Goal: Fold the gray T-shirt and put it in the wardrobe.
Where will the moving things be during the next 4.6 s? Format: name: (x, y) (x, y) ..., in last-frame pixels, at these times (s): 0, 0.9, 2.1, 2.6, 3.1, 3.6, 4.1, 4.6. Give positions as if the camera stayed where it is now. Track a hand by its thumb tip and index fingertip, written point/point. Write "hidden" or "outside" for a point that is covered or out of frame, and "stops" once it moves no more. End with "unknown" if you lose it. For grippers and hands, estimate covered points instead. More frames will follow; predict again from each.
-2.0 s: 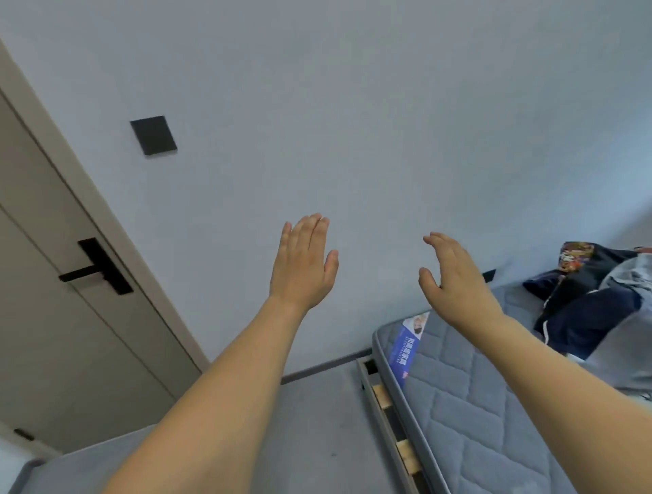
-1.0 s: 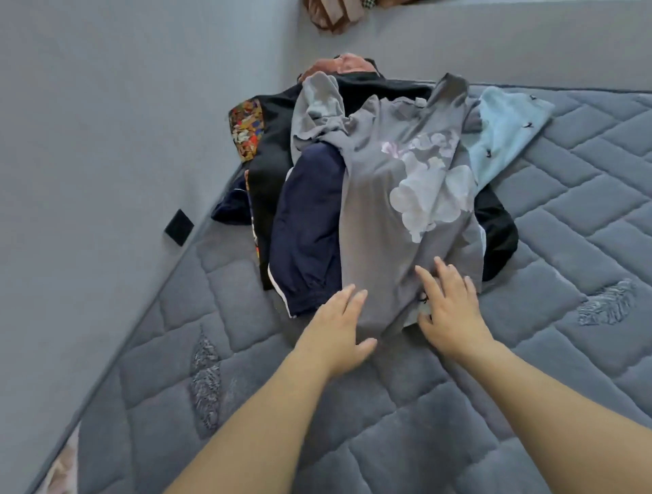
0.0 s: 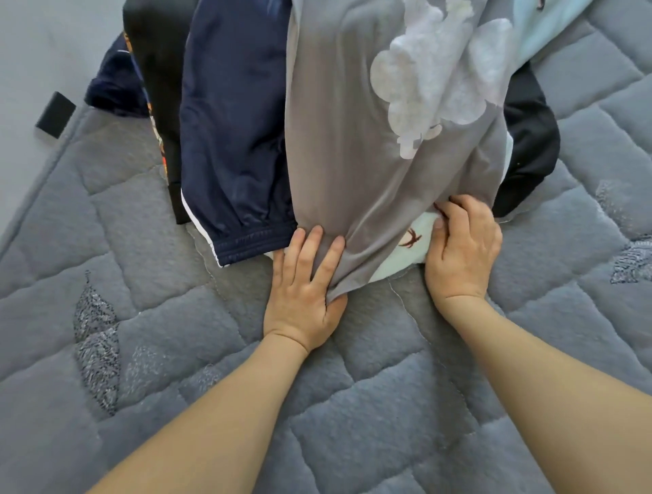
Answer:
gray printed T-shirt: (392, 112) outside outside outside outside outside outside outside
left hand: (342, 284)/(336, 238) outside (484, 424)/(477, 328) (496, 442)/(489, 296) (634, 392)/(518, 291) (610, 401)/(522, 298) (271, 348)/(191, 334) (197, 290)/(208, 304)
right hand: (442, 219)/(442, 204) outside (584, 329)/(573, 310) outside outside outside (366, 389)/(367, 338) (389, 388)/(381, 331)

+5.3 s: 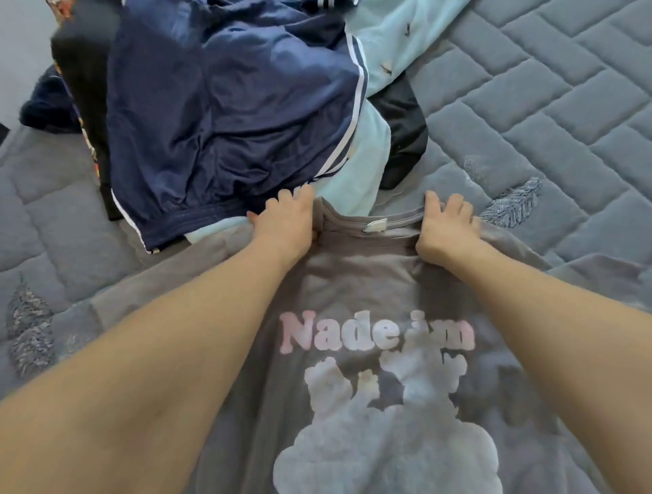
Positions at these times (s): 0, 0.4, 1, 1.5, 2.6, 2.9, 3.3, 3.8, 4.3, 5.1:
gray printed T-shirt: (382, 397) (380, 382) (383, 423) (364, 447) (394, 427) (411, 432) (387, 445) (373, 487) outside (363, 416)
left hand: (303, 228)/(301, 193) (313, 230)/(301, 194) (278, 264)/(299, 250) (196, 334)/(166, 300) (441, 333)/(421, 290) (444, 342)/(420, 293) (329, 389)/(335, 356) outside outside (193, 319)/(191, 304)
right hand: (431, 238)/(433, 198) (430, 245)/(438, 202) (466, 275)/(456, 265) (330, 325)/(332, 271) (600, 331)/(622, 362) outside (447, 399)/(473, 339) outside outside (567, 372)/(566, 366)

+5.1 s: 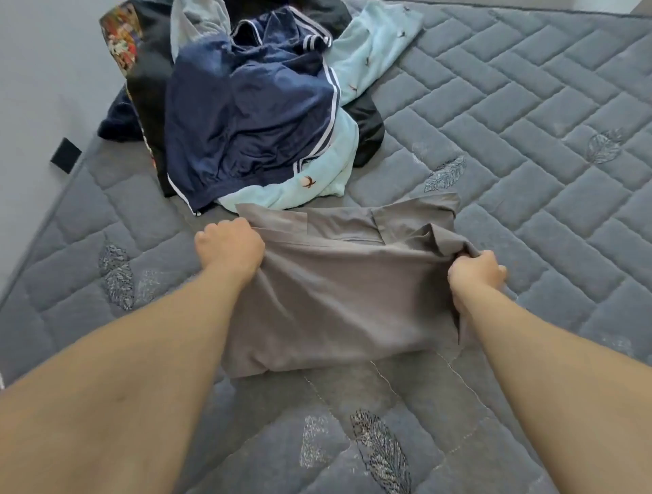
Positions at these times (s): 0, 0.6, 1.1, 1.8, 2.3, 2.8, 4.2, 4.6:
gray printed T-shirt: (346, 295) (349, 276) (351, 265) (369, 274) (367, 270) (346, 278) outside (28, 307)
left hand: (238, 235)/(234, 232) (295, 266)/(286, 228) (386, 321)/(373, 283) (372, 281)/(365, 250) (375, 288)/(348, 221) (282, 277)/(260, 248) outside (72, 338)/(101, 322)
right hand: (469, 258)/(474, 261) (454, 277)/(479, 275) (499, 316)/(503, 296) (455, 247)/(480, 234) (470, 188)/(483, 172) (363, 244)/(392, 223) outside outside/(62, 144)

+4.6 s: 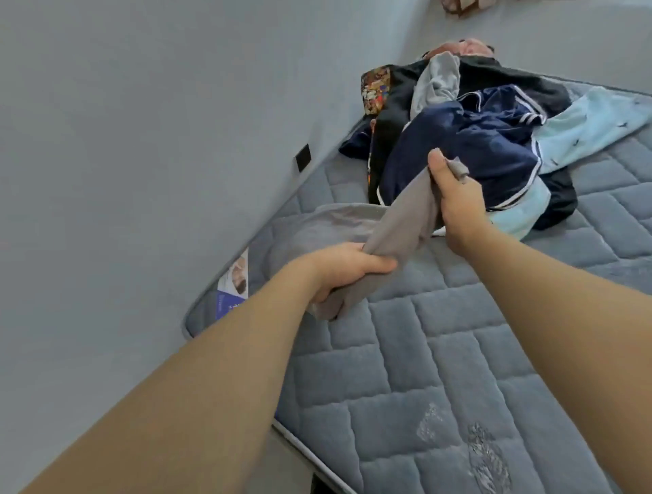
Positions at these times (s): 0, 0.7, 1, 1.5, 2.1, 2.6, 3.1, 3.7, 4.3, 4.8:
gray printed T-shirt: (377, 239) (407, 326) (399, 327) (396, 329) (432, 319) outside hidden hidden hidden hidden
left hand: (397, 262)/(392, 262) (368, 330)/(366, 330) (350, 311)/(345, 314) (359, 321)/(335, 311) (385, 283)/(388, 281) outside unknown
right hand: (427, 147)/(425, 168) (409, 256)/(415, 265) (387, 253)/(398, 262) (395, 250)/(420, 257) (479, 258)/(480, 271) outside unknown

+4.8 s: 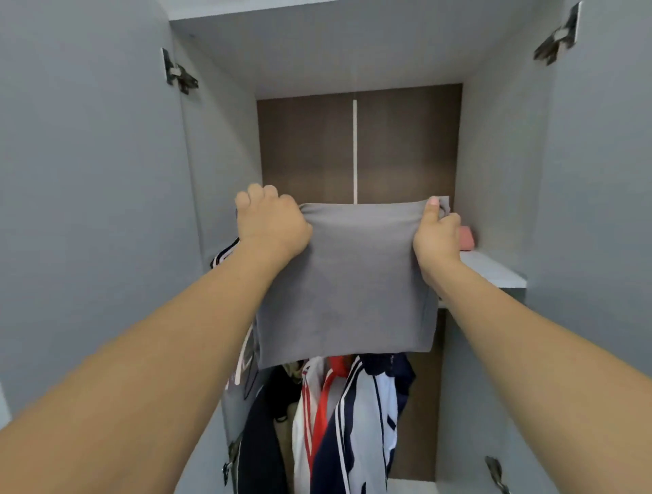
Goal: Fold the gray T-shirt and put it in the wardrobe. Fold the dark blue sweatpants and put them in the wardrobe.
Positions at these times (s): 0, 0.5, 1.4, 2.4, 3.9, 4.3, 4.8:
gray printed T-shirt: (351, 280) (426, 211) (430, 270) (439, 264) hidden hidden hidden
left hand: (287, 218)/(278, 210) (380, 160)/(371, 157) (414, 255)/(405, 254) (409, 247)/(400, 249) unknown
right hand: (439, 197)/(438, 216) (506, 134)/(509, 155) (456, 250)/(466, 247) (475, 236)/(480, 238) unknown

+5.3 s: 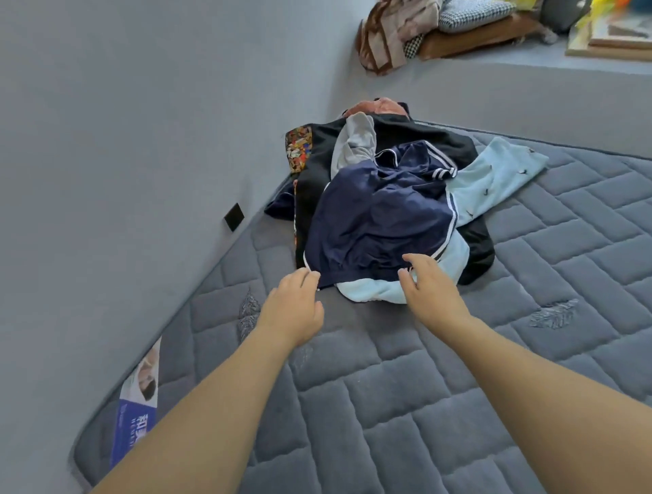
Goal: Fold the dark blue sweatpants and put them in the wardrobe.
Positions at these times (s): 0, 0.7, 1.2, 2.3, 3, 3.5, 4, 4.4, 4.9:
dark blue sweatpants with white stripes: (379, 216) (379, 216) (378, 224) outside outside outside outside outside outside
left hand: (315, 299)/(317, 273) (336, 288)/(338, 268) (334, 286)/(337, 266) outside outside (391, 488)/(432, 455) (385, 454)/(382, 464) (332, 450)/(326, 457) outside
right hand: (402, 270)/(405, 253) (387, 285)/(387, 263) (391, 283)/(386, 263) outside outside outside outside outside outside

